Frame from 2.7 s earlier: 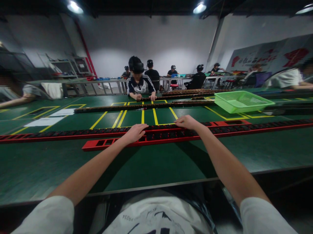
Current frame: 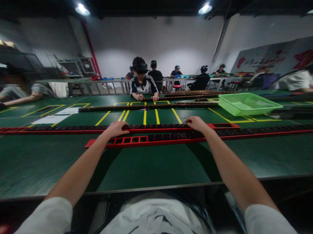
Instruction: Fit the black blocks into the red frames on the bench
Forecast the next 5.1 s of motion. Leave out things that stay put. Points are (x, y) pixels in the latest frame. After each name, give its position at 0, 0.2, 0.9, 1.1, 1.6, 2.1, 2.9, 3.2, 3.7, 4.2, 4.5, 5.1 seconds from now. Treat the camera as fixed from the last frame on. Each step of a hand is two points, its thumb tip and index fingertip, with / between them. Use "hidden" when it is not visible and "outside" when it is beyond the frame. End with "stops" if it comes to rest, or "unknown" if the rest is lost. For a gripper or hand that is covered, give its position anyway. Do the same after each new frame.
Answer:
right hand: (188, 123)/(185, 123) (185, 124)/(182, 124) (177, 126)/(177, 127) (177, 126)/(176, 127) (177, 126)/(175, 126) (177, 126)/(174, 127) (177, 126)/(174, 127) (177, 126)/(174, 127) (185, 127)/(183, 125) (191, 127)/(188, 125) (192, 125)/(191, 125) (193, 122)/(193, 126)

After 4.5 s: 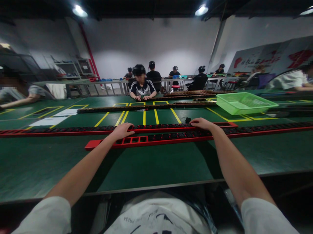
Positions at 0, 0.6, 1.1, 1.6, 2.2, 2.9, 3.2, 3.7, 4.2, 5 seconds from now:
right hand: (190, 125)/(189, 125) (192, 122)/(192, 125) (195, 120)/(192, 124) (197, 121)/(192, 122) (197, 124)/(194, 123) (190, 121)/(191, 124) (186, 121)/(187, 123) (186, 122)/(185, 125) (188, 122)/(185, 123) (183, 122)/(183, 123)

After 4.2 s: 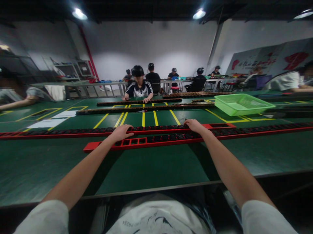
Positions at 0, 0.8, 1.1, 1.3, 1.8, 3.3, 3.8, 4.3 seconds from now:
right hand: (187, 123)/(184, 125) (182, 123)/(181, 124) (180, 126)/(178, 126) (180, 126)/(178, 126) (180, 124)/(179, 126) (173, 127)/(172, 128) stops

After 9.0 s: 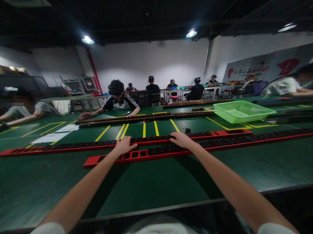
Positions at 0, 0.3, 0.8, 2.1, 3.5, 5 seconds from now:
long red frame filled with black blocks: (124, 143) (125, 143) (124, 143) (123, 143) (123, 143) (131, 145)
left hand: (136, 144)/(133, 138) (137, 144)/(133, 138) (137, 144)/(133, 139) (106, 147)/(104, 141) (108, 146)/(107, 141) (119, 142)/(120, 143)

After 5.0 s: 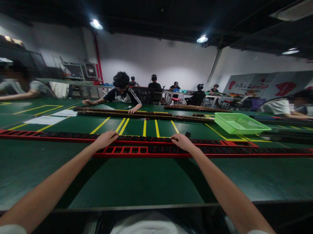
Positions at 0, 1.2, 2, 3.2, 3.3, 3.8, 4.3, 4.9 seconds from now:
right hand: (172, 140)/(170, 139) (171, 141)/(170, 140) (171, 141)/(170, 140) (169, 140)/(169, 139) (167, 141)/(165, 140) stops

